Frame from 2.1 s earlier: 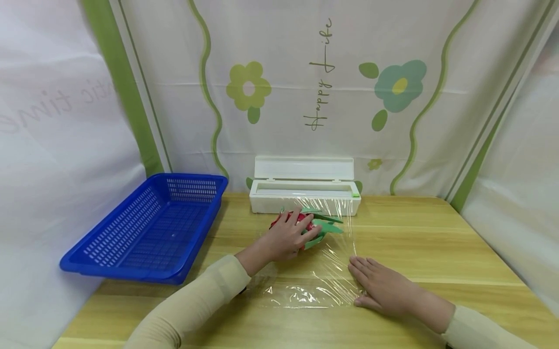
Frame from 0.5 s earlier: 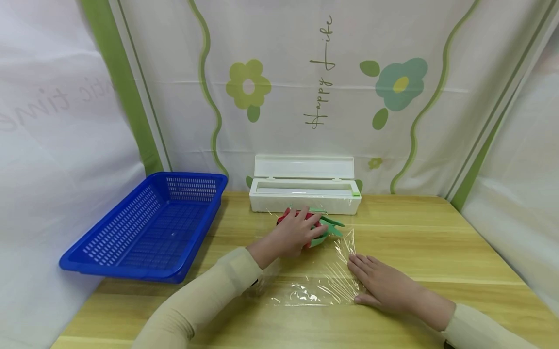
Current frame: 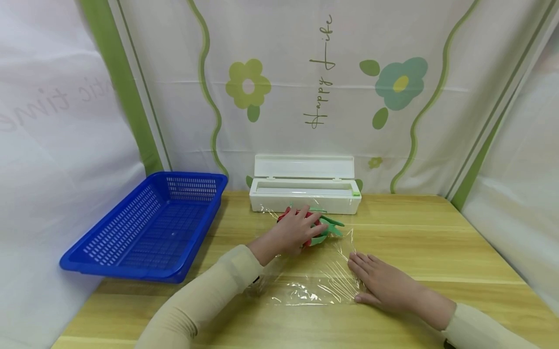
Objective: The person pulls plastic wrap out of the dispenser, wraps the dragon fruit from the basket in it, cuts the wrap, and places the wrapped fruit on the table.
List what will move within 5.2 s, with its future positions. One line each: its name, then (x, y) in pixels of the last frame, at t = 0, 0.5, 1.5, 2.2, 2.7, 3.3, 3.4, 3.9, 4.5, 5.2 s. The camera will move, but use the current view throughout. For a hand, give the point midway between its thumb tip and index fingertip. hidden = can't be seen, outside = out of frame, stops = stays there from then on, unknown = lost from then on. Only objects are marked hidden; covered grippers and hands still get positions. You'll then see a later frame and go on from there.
left hand: (317, 239) (315, 236) (315, 238) (294, 252) (276, 272) (266, 296) (265, 297) (262, 298) (260, 295) (257, 289)
right hand: (353, 282) (353, 280) (357, 276) (359, 276) (359, 282) (355, 297) (355, 297) (356, 296) (355, 293) (357, 287)

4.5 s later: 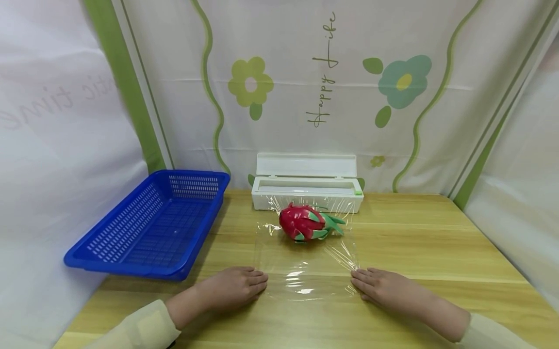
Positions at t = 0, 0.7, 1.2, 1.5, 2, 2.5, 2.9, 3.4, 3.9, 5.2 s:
clear plastic wrap sheet: (308, 254) (308, 253) (308, 252) (308, 251) (308, 250) (308, 246) (309, 238) (310, 229) (309, 224) (308, 223)
left hand: (261, 293) (259, 287) (256, 282) (256, 283) (258, 281) (259, 266) (260, 246) (261, 225) (262, 211) (264, 209)
right hand: (356, 292) (359, 286) (356, 291) (358, 288) (360, 286) (364, 271) (364, 254) (363, 235) (362, 220) (355, 215)

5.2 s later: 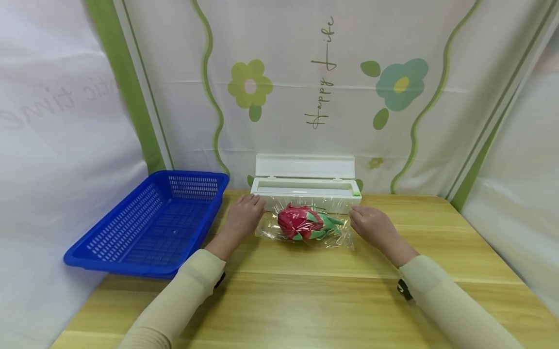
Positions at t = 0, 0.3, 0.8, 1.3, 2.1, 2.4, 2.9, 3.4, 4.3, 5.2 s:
left hand: (262, 209) (261, 208) (274, 208) (288, 238) (290, 234) (290, 234) (290, 233) (290, 233) (290, 232) (291, 226)
right hand: (353, 215) (353, 216) (353, 217) (352, 216) (355, 218) (358, 218) (355, 223) (330, 238) (318, 230) (314, 228)

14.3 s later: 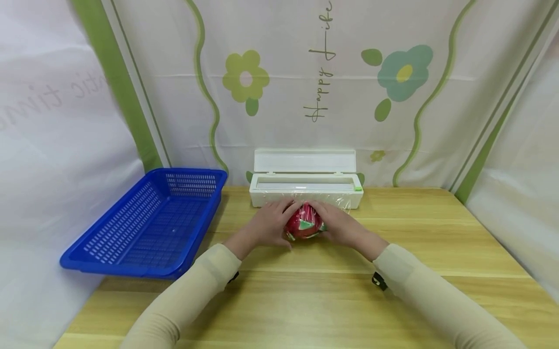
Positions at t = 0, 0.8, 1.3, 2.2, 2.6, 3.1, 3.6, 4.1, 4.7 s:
left hand: (298, 228) (297, 220) (297, 219) (299, 216) (301, 216) (300, 216) (302, 214) (301, 212) (305, 210)

